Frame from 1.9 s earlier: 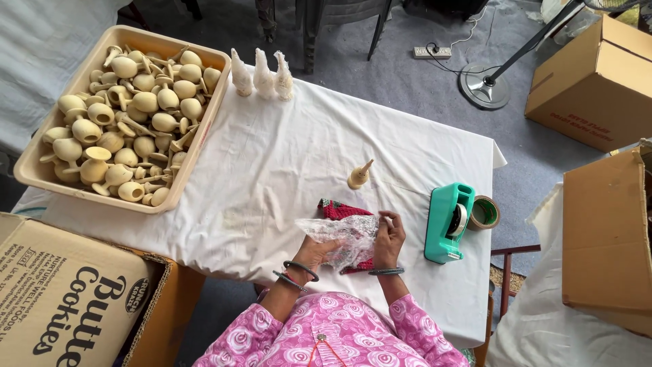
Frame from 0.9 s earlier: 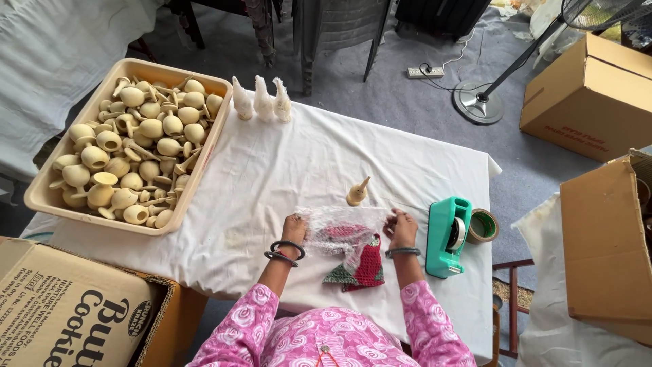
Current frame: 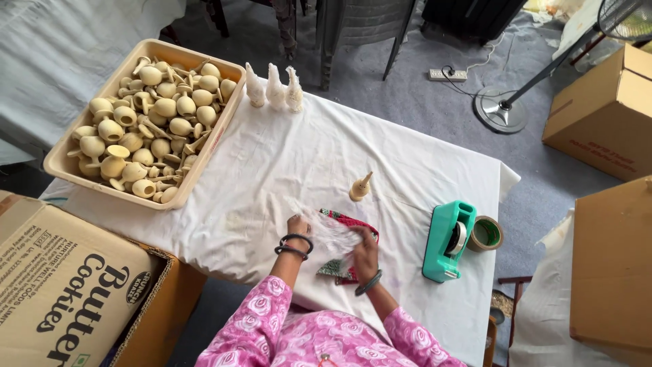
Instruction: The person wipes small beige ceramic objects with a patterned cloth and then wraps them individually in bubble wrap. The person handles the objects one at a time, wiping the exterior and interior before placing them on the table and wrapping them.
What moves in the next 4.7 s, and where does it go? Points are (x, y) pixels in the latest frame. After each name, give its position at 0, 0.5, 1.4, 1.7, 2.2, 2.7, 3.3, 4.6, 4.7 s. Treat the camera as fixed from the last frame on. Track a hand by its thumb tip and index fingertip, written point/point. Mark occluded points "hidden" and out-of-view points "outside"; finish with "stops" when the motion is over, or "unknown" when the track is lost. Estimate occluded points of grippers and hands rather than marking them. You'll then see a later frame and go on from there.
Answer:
bubble wrap sheet: (328, 232) (316, 210) (327, 198) (332, 203) (330, 201) (325, 198) (323, 207) (324, 198) (327, 195)
beige ceramic piece with pointed tip: (360, 189) (360, 189) (360, 189) (360, 189) (374, 187) (342, 184) (336, 194) (331, 182) (330, 182)
red and green patterned cloth: (349, 250) (349, 250) (349, 250) (362, 236) (336, 190) stops
left hand: (306, 215)/(312, 215) (286, 208)/(273, 201) (336, 216)/(338, 191) (333, 226)/(334, 194) (327, 232)/(335, 196) (325, 236)/(338, 192) (319, 198)/(335, 178) (316, 201)/(309, 200) (314, 203)/(310, 200)
right hand: (359, 249)/(349, 228) (356, 190)/(357, 197) (340, 218)/(341, 212) (372, 237)/(372, 233) (368, 192)/(384, 181) (336, 191)/(346, 178) (340, 209)/(341, 187) (329, 197)/(338, 185) (326, 195)/(336, 185)

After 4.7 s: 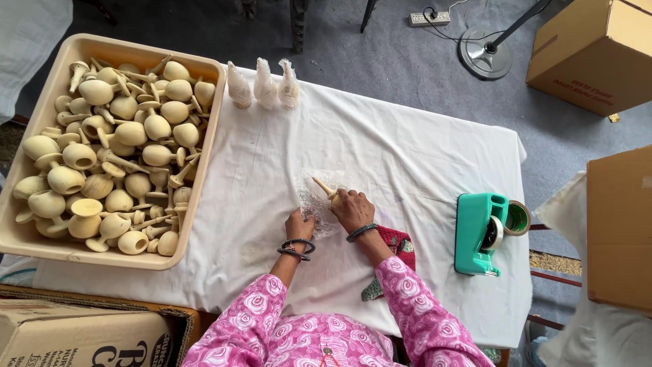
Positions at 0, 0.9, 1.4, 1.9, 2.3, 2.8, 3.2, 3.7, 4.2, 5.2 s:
left hand: (313, 214)/(307, 210) (323, 212)/(307, 187) (339, 212)/(347, 200) (338, 211)/(348, 200) (341, 215)/(348, 201) (346, 210)/(349, 205) (346, 210)/(349, 203) (346, 213)/(342, 200) (348, 210)/(342, 199) (327, 236)/(333, 219)
right hand: (329, 209)/(338, 195) (362, 223)/(377, 210) (371, 210)/(372, 210) (367, 219)/(368, 213) (362, 211)/(358, 203) (375, 205)/(377, 198) (355, 209)/(356, 201) (352, 213)/(355, 209) (354, 209)/(354, 200) (347, 216)/(348, 198)

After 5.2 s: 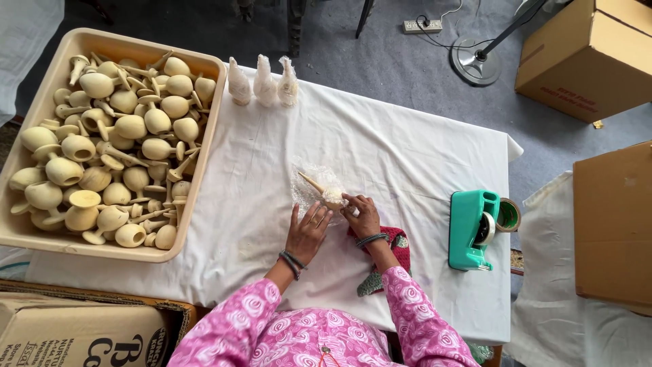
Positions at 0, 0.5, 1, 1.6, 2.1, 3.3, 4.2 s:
bubble wrap sheet: (318, 191) (312, 193) (316, 190) (322, 196) (324, 207) (319, 212) (318, 212)
left hand: (322, 231)/(329, 214) (339, 202)/(343, 199) (343, 202)/(340, 197) (290, 195)/(289, 197) (312, 191)/(316, 171) (307, 212)/(310, 203) (297, 203)/(299, 198)
right hand: (342, 211)/(342, 194) (347, 213)/(345, 201) (337, 219)/(347, 197) (343, 212)/(346, 201) (347, 216)/(344, 204) (353, 214)/(326, 200) (350, 215)/(327, 200)

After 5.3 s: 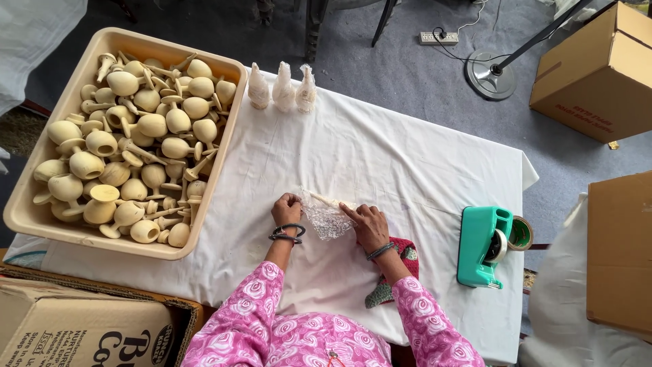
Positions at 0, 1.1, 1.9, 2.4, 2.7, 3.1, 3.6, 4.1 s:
bubble wrap sheet: (326, 215) (328, 212) (327, 217) (329, 220) (329, 220) (341, 193) (343, 200) (353, 202)
beige ceramic piece with pointed tip: (339, 206) (338, 206) (338, 207) (339, 208) (339, 208) (346, 194) (344, 206) (353, 207)
left hand: (297, 201)/(299, 200) (300, 198)/(299, 195) (308, 193)/(305, 195) (309, 198)/(302, 200) (313, 199)/(304, 199) (292, 212)/(293, 214) (349, 222)/(347, 212) (350, 223)/(351, 214)
right hand: (354, 222)/(341, 203) (354, 224)/(341, 203) (354, 224)/(341, 202) (354, 224)/(339, 206) (356, 223)/(338, 207) (357, 216)/(359, 192) (350, 228)/(361, 211) (357, 235)/(368, 211)

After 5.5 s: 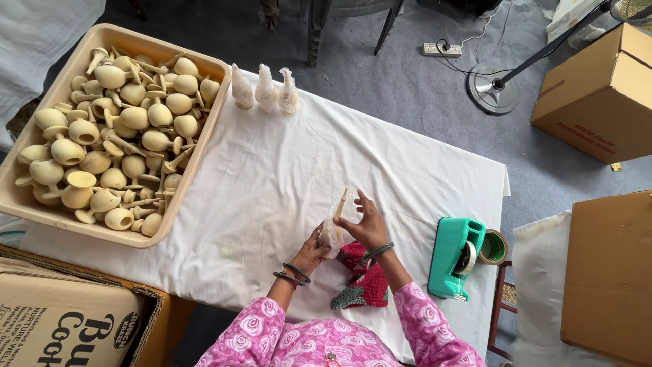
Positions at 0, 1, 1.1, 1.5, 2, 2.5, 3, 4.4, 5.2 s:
bubble wrap sheet: (331, 224) (332, 239) (333, 240) (338, 238) (342, 234) (339, 234) (331, 231) stops
beige ceramic piece with pointed tip: (331, 227) (333, 240) (332, 243) (335, 241) (339, 238) (337, 236) (330, 232) (330, 229) (334, 232)
left hand: (331, 249)/(328, 223) (329, 259)/(330, 236) (332, 260)/(332, 235) (333, 260)/(330, 232) (333, 257)/(334, 225) (324, 250)/(331, 222) (327, 248)/(321, 219) (322, 245)/(328, 223) (332, 236)/(343, 239)
right hand: (339, 216)/(359, 191) (356, 203)/(360, 195) (352, 205)/(362, 199) (347, 211)/(347, 217) (350, 214)/(359, 217) (362, 191)/(354, 214) (345, 211)/(344, 219) (347, 225)/(348, 218) (346, 226)/(337, 221)

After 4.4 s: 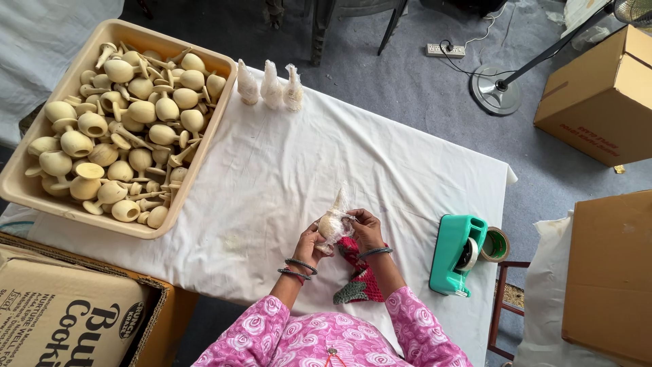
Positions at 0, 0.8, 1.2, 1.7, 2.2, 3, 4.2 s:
left hand: (323, 239)/(329, 218) (332, 230)/(344, 232) (351, 235)/(340, 222) (342, 239)/(324, 210) (335, 242)/(323, 212) (346, 248)/(345, 228) (348, 240)/(334, 236)
right hand: (348, 220)/(348, 212) (346, 220)/(338, 216) (348, 217)/(346, 215) (348, 210)/(358, 206) (342, 196)/(354, 185) (352, 206)/(346, 201) (340, 222)/(348, 224)

